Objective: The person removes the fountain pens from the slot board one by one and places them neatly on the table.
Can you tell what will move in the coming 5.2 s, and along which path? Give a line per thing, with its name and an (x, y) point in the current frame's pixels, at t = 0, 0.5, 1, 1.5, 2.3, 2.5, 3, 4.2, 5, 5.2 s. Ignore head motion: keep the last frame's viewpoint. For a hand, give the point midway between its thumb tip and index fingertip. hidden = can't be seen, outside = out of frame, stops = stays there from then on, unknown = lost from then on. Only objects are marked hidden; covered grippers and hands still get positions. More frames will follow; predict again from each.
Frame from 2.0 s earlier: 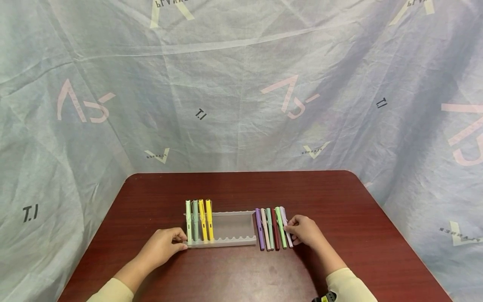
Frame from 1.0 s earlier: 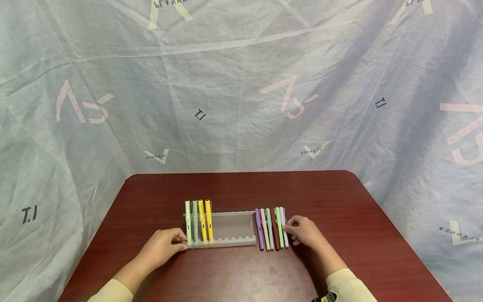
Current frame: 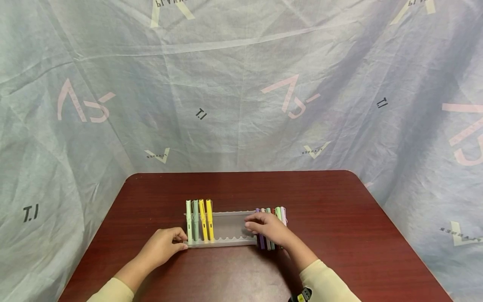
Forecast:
yellow fountain pen: (210, 220) (210, 220) (210, 220) (210, 219) (215, 216) (218, 219) (231, 221) (269, 215) (294, 224) (293, 226)
right hand: (248, 222) (227, 223) (213, 226) (211, 228) (216, 223) (218, 225) (232, 226) (269, 219) (295, 227) (295, 228)

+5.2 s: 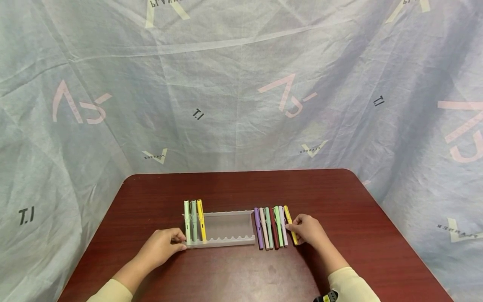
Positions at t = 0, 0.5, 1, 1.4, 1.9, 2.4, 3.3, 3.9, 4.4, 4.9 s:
yellow fountain pen: (202, 221) (202, 221) (202, 221) (202, 221) (202, 221) (202, 221) (202, 220) (204, 217) (213, 222) (227, 221)
right hand: (293, 227) (293, 226) (292, 227) (287, 214) (246, 221) (220, 224) (203, 227) (205, 223) (214, 227) (228, 226)

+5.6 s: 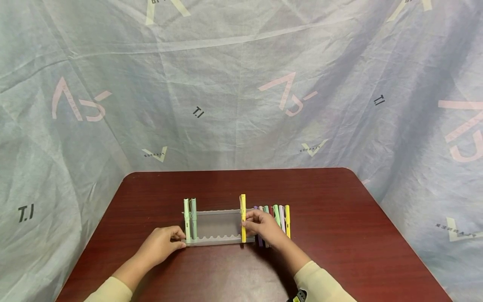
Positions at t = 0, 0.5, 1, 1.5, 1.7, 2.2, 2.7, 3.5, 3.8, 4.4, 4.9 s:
yellow fountain pen: (244, 218) (255, 217) (277, 212) (293, 216) (296, 220) (294, 225) stops
right hand: (245, 222) (257, 221) (278, 216) (293, 219) (297, 223) (297, 227) (296, 225) (295, 212) (274, 216) (238, 221) (219, 224)

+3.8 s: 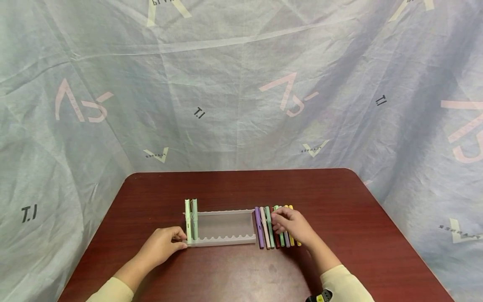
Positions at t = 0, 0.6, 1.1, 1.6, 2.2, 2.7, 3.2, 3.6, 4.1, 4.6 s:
grey-green fountain pen: (195, 220) (195, 220) (195, 220) (195, 220) (195, 220) (197, 218) (207, 223) (217, 224) (230, 222) (241, 221)
right hand: (275, 216) (239, 221) (220, 225) (202, 225) (196, 226) (197, 221) (207, 225) (217, 226) (230, 225) (241, 222)

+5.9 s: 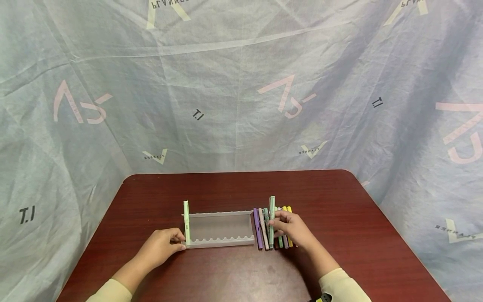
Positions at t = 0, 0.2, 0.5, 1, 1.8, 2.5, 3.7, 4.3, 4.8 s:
grey-green fountain pen: (272, 221) (277, 220) (286, 219) (299, 219) (300, 226) stops
right hand: (272, 221) (278, 219) (286, 219) (299, 218) (300, 222) (301, 221) (266, 218) (229, 227) (207, 226)

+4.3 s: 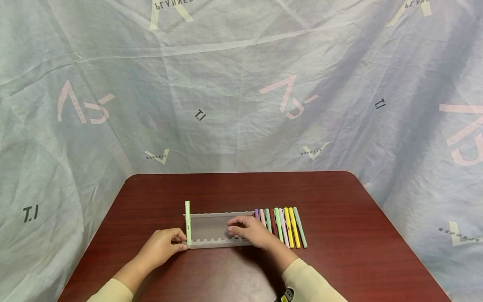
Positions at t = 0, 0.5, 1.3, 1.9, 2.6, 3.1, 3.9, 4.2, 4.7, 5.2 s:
pale green fountain pen: (188, 223) (188, 223) (189, 222) (189, 219) (200, 222) (211, 223) (229, 222) (235, 220) (249, 218) (264, 217)
right hand: (230, 227) (208, 226) (189, 227) (190, 223) (200, 226) (212, 227) (231, 225) (238, 224) (250, 222) (265, 220)

